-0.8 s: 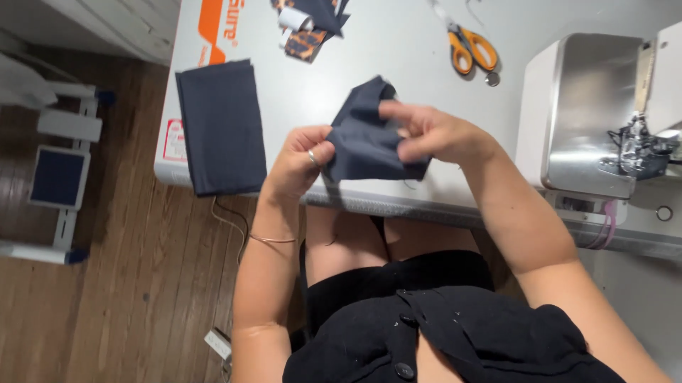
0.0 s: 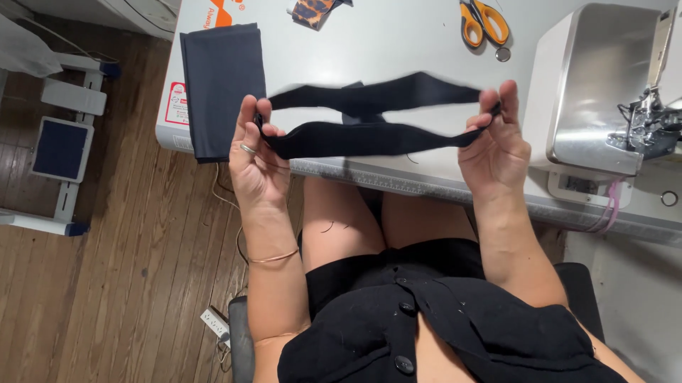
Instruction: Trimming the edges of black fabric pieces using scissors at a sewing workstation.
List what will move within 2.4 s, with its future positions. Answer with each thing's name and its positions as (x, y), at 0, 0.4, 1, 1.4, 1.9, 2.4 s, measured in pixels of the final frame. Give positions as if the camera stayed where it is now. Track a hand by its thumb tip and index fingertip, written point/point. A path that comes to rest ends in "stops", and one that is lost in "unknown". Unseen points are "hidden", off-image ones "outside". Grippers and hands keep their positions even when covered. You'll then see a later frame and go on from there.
black bikini bottom: (371, 117) (378, 139) (373, 93) (364, 86) (386, 118) (402, 112)
folded black rectangular fabric: (224, 90) (224, 90) (224, 90) (225, 90) (246, 83) (241, 93)
left hand: (248, 121)/(246, 102) (263, 100)/(246, 84) (289, 54)/(277, 55) (234, 83)/(229, 70) (241, 99)/(258, 85) (193, 125)/(180, 112)
right hand: (501, 115)/(514, 85) (515, 102)/(516, 88) (466, 69)/(483, 54) (371, 112)/(367, 98) (380, 147)/(385, 133) (362, 122)/(355, 101)

